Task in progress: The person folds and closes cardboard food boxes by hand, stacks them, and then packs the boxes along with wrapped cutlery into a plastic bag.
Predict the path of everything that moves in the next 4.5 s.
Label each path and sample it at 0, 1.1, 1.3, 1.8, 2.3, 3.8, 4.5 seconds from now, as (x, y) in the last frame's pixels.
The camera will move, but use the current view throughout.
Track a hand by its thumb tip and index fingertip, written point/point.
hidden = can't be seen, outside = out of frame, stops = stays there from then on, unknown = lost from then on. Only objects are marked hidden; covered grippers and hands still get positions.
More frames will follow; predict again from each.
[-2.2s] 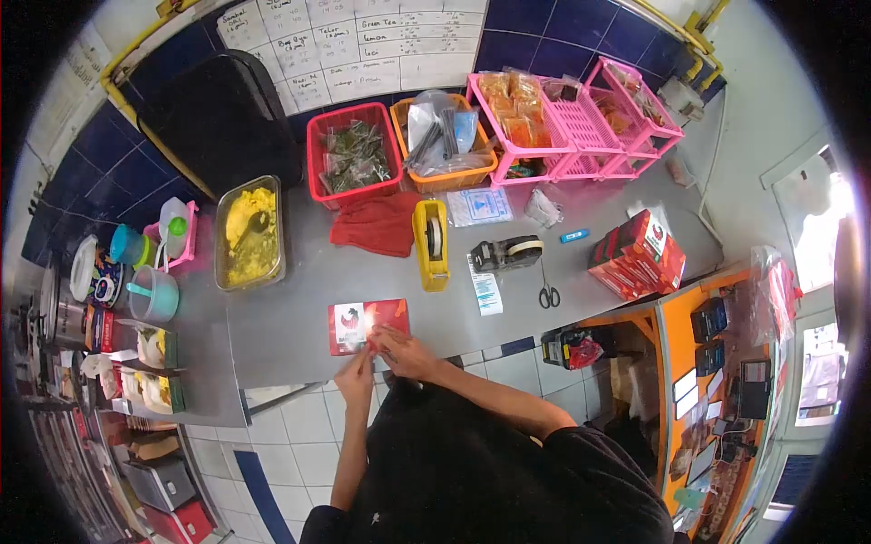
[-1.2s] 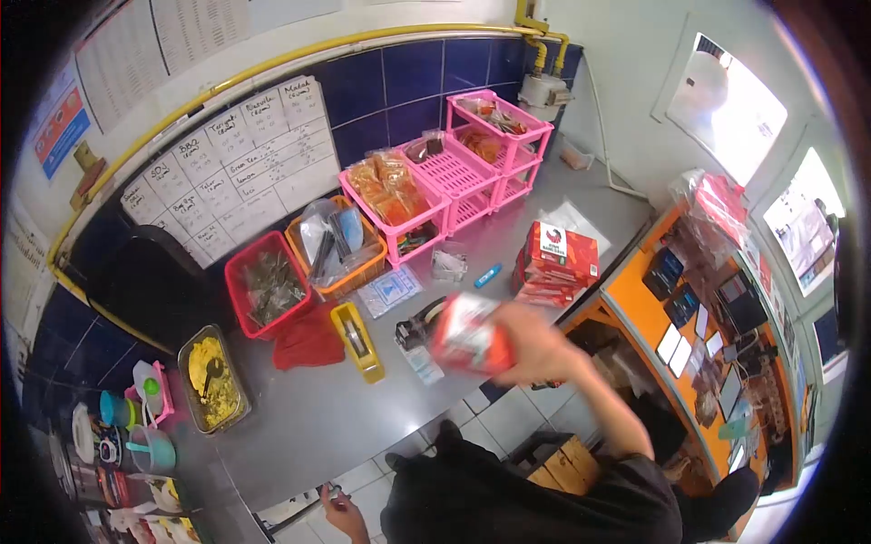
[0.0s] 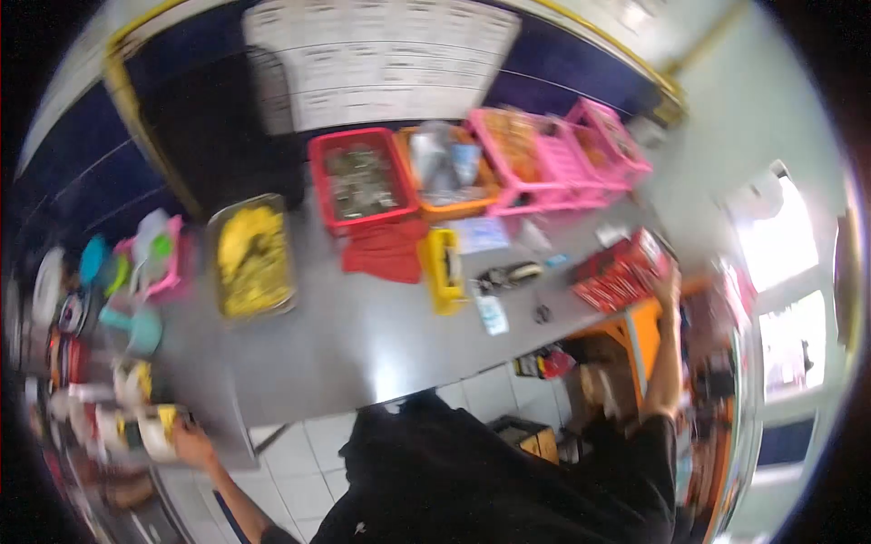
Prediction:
red cardboard food box: (163, 432) (359, 359) (349, 362) (360, 357) (366, 358) (377, 360) (363, 368)
left hand: (188, 424)/(178, 419) (333, 358)/(304, 339) (330, 355)/(290, 339) (321, 353)/(311, 358) (326, 357)/(309, 352) (343, 396)/(342, 369) (349, 393)/(354, 363)
right hand: (642, 269)/(664, 254) (366, 365)/(373, 349) (365, 359)/(388, 336) (371, 339)/(381, 338) (371, 343)/(382, 336) (387, 377)/(384, 360) (390, 402)/(382, 386)

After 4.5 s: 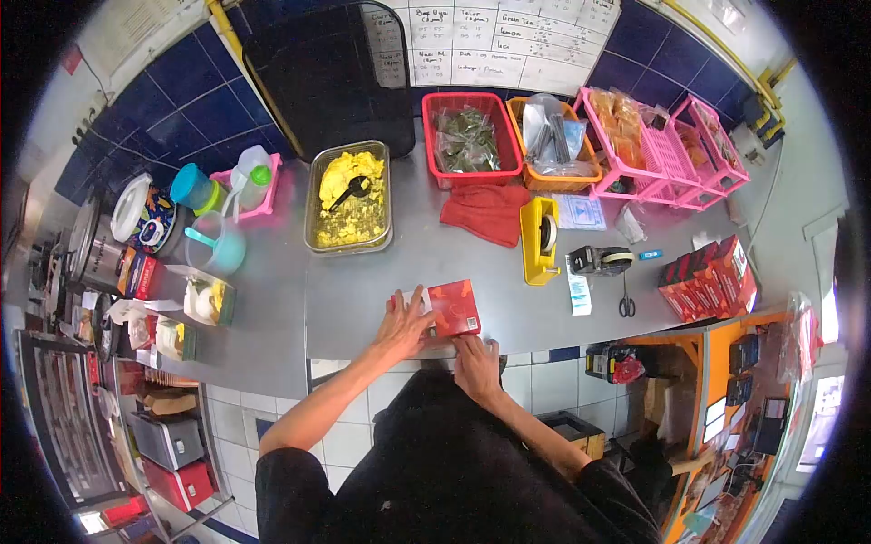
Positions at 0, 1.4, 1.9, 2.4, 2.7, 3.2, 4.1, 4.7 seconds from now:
red cardboard food box: (444, 311) (439, 313) (457, 321) (475, 327) (467, 328) (476, 322) (450, 314) (450, 313)
left hand: (421, 341)/(435, 312) (430, 341)/(434, 323) (447, 352)/(449, 333) (554, 256)/(550, 261) (561, 267)/(558, 271) (515, 315)/(512, 311) (445, 344)/(441, 332) (439, 362)/(419, 341)
right hand: (460, 358)/(456, 340) (478, 324)/(481, 317) (469, 354)/(459, 341) (476, 359)/(474, 335) (464, 364)/(459, 345) (470, 349)/(466, 342) (463, 343)/(461, 339) (459, 341)/(450, 299)

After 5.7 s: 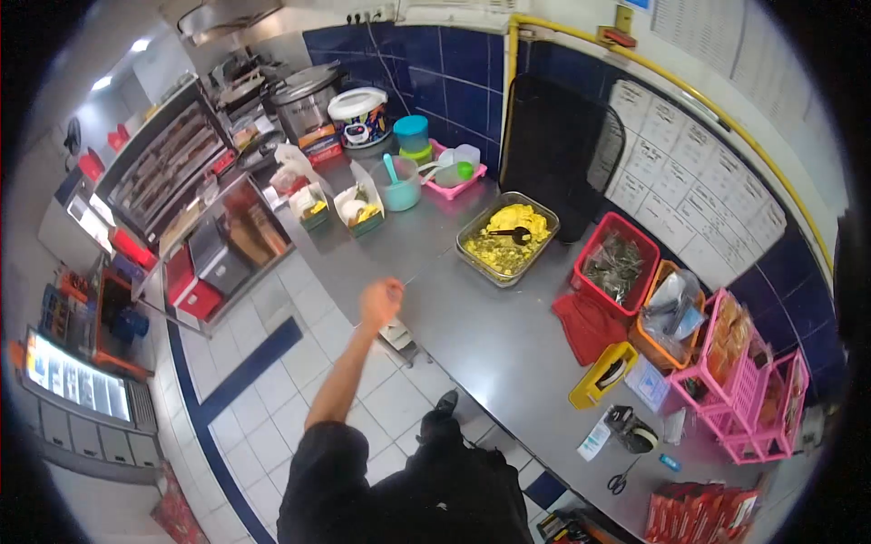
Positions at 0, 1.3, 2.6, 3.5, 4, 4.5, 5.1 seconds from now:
red cardboard food box: (359, 209) (534, 349) (522, 372) (521, 381) stops
left hand: (399, 290)/(398, 289) (528, 337)/(528, 334) (519, 348)/(502, 335) (489, 385)/(515, 366) (500, 389)/(519, 371) stops
right hand: (711, 522)/(734, 510) (724, 493)/(740, 489) (543, 373)/(557, 390) (509, 407)/(531, 377) (520, 405)/(532, 391) (533, 419)/(542, 410) (490, 421)/(494, 406)

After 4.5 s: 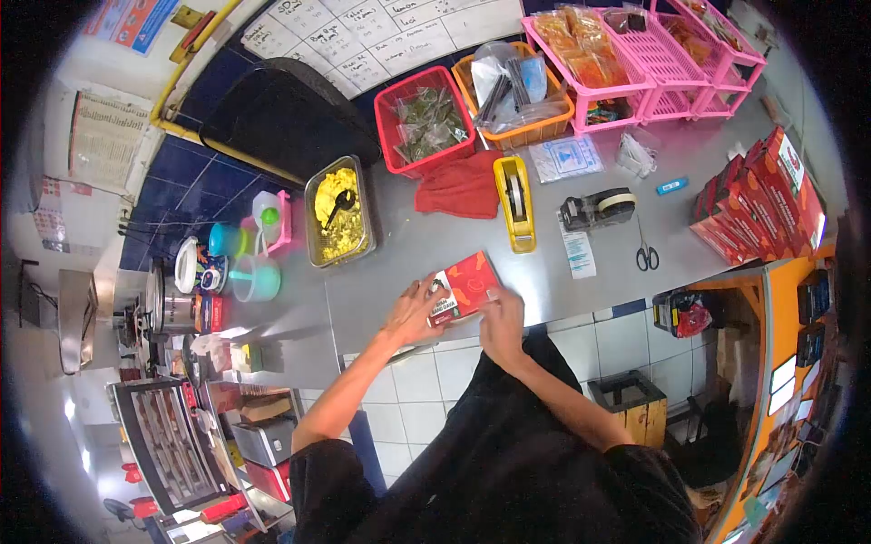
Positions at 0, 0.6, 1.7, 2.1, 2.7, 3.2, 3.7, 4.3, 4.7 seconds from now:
red cardboard food box: (460, 288) (465, 291) (516, 278) stops
red cardboard food box: (246, 356) (246, 356) (254, 352) (307, 334) (344, 321) (354, 316) (344, 322) (349, 314) (356, 313)
left hand: (443, 326)/(446, 294) (444, 328)/(444, 298) (269, 349)/(270, 348) (282, 338)/(282, 339) (338, 332)/(313, 324) (334, 323)/(331, 315) (339, 353)/(324, 320) (341, 341)/(336, 323) (339, 344)/(339, 324)
right hand: (491, 315)/(485, 304) (467, 352)/(454, 341) (314, 311)/(316, 301) (304, 308)/(311, 296) (336, 328)/(354, 296) (357, 307)/(380, 300) (354, 349)/(344, 316) (361, 334)/(349, 316) (374, 332)/(363, 315)

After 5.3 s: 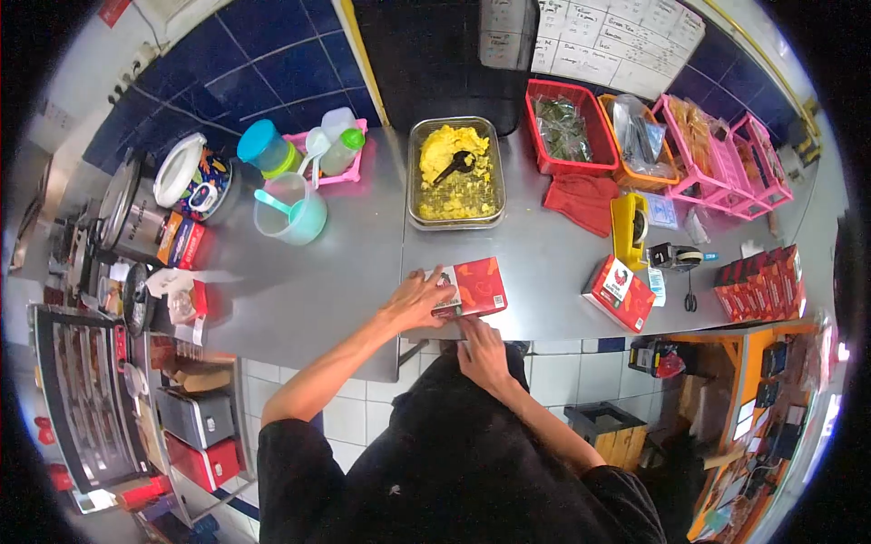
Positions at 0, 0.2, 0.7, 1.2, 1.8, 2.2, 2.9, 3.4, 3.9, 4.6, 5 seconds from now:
red cardboard food box: (467, 288) (466, 290) (474, 296) (483, 300) (499, 302) (508, 303) (509, 287) stops
left hand: (439, 323)/(444, 296) (439, 324)/(444, 297) (443, 335)/(441, 318) (465, 334)/(462, 316) (625, 264)/(622, 259) (654, 249)/(649, 255) (636, 270)/(630, 270) (505, 306)/(490, 297) (510, 309)/(500, 299) (506, 320)/(487, 293) (645, 266)/(639, 261)
right hand: (463, 344)/(464, 322) (447, 353)/(443, 325) (483, 321)/(480, 304) (499, 331)/(494, 323) (515, 337)/(514, 325) (521, 334)/(522, 329) (517, 324)/(519, 316) (517, 316)/(515, 309) (524, 320)/(526, 311) (524, 321)/(522, 311) (637, 327)/(641, 318)

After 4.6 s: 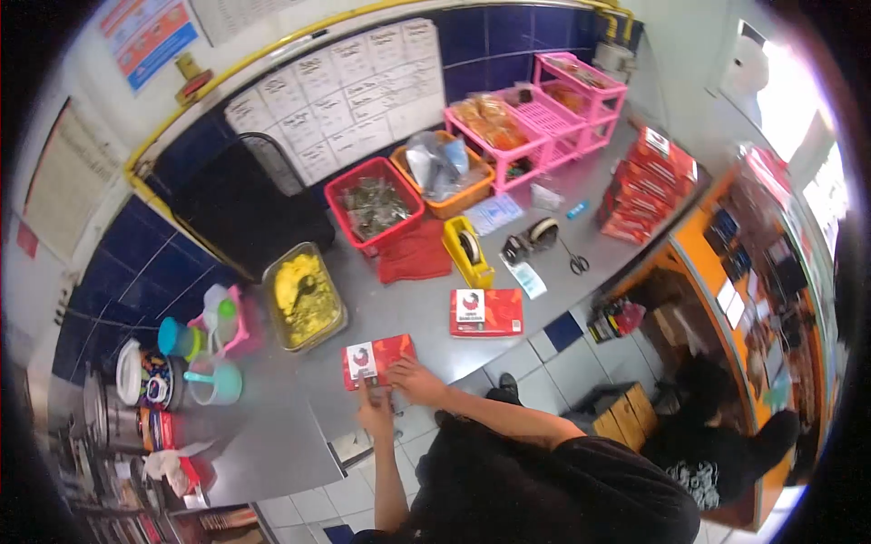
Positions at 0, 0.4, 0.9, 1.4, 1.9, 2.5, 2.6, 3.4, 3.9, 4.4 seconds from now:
left hand: (386, 393)/(359, 380) (467, 283)/(463, 280) (490, 257)/(493, 265) (482, 281)/(477, 290) (479, 280)/(472, 286) (483, 298)/(475, 304) (483, 310)/(478, 316) (473, 338)/(472, 341) (475, 354)/(462, 363) (589, 338)/(579, 339)
right hand: (393, 388)/(388, 381) (505, 334)/(503, 324) (504, 337)/(501, 328) (499, 330)/(500, 325) (486, 335)/(486, 329) (483, 335)/(485, 331) (484, 335)/(486, 330) (487, 336)/(484, 325) (521, 333)/(516, 324) (757, 269)/(748, 266)

